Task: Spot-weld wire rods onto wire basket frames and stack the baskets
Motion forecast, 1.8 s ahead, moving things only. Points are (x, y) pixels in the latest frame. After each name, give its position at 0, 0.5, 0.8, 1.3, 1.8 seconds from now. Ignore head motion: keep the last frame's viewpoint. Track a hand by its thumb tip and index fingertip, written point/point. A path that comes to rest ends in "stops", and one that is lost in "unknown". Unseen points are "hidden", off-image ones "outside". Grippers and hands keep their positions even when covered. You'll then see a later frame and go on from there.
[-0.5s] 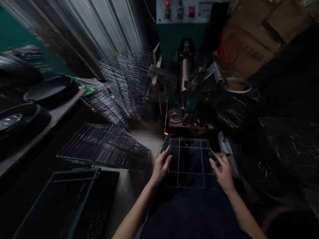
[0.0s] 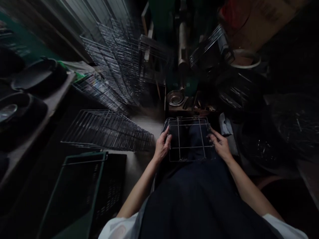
wire basket frames: (189, 139) (191, 140) (192, 141) (194, 145) (192, 140)
left hand: (170, 137)/(168, 127) (176, 165)/(169, 129) (150, 136)/(142, 117) (172, 126)/(163, 109) (171, 132)/(171, 121)
right hand: (212, 136)/(209, 129) (210, 159)/(212, 132) (220, 141)/(219, 126) (216, 128)/(219, 112) (211, 127)/(209, 116)

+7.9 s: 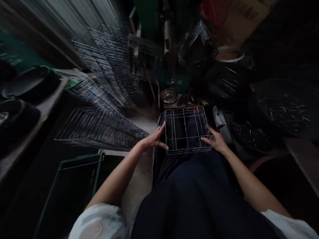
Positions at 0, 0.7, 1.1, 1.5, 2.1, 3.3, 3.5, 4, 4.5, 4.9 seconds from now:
left hand: (168, 149)/(167, 121) (166, 147)/(166, 126) (171, 127)/(169, 120) (168, 127)/(166, 121) (166, 127)/(166, 122) (165, 128)/(163, 123) (165, 128)/(164, 123) (163, 130)/(164, 125) (163, 129)/(163, 125) (162, 112)/(164, 112)
right hand: (202, 137)/(204, 124) (213, 148)/(209, 136) (201, 114)/(201, 114) (199, 112)/(200, 114) (201, 113)/(201, 113) (199, 112)/(200, 114) (198, 112)/(199, 113) (198, 113)/(200, 115) (196, 113)/(199, 115) (195, 112)/(197, 114)

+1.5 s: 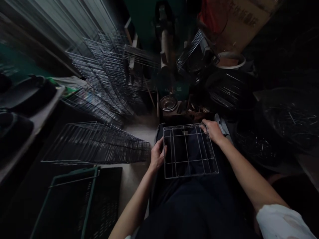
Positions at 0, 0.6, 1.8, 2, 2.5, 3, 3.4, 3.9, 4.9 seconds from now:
wire basket frames: (189, 151) (189, 151) (190, 151) (190, 152) (190, 154) (188, 153) (187, 153) (188, 153) (183, 153)
left hand: (167, 145)/(165, 137) (166, 145)/(166, 138) (165, 145)/(163, 139) (165, 146)/(163, 140) (163, 148)/(164, 141) (162, 147)/(162, 142) (160, 128)/(163, 128) (165, 130)/(168, 131) (163, 172)/(162, 163)
right hand: (201, 126)/(202, 128) (203, 127)/(203, 127) (201, 126)/(202, 128) (200, 126)/(202, 127) (200, 128)/(203, 129) (198, 128)/(201, 129) (196, 127)/(199, 129) (197, 126)/(199, 129) (214, 164)/(209, 155)

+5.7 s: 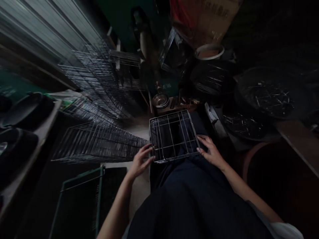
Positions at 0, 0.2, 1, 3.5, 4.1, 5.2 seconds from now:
wire basket frames: (174, 136) (169, 142) (168, 94) (166, 110) (153, 101) (148, 100)
short wire rod: hidden hidden hidden hidden (177, 85) (159, 96)
left hand: (154, 156)/(154, 147) (146, 140)/(140, 117) (162, 105)/(162, 74) (168, 117)/(167, 101) (156, 107)/(153, 93) (150, 108)/(149, 95)
right hand: (198, 148)/(196, 137) (197, 152)/(194, 140) (252, 97)/(252, 96) (248, 96)/(251, 97) (170, 88)/(169, 91) (160, 99)/(152, 94)

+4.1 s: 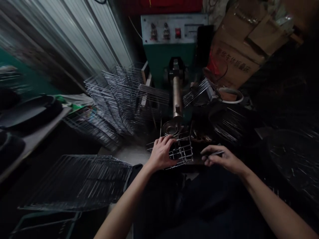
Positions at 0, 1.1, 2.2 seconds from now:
wire basket frames: (175, 151) (169, 149) (169, 146)
short wire rod: (215, 154) (185, 152) (185, 147)
left hand: (177, 160)/(177, 142) (169, 157)/(171, 141) (168, 150)/(168, 136)
right hand: (207, 157)/(201, 153) (185, 153)/(179, 148) (182, 146)/(177, 141)

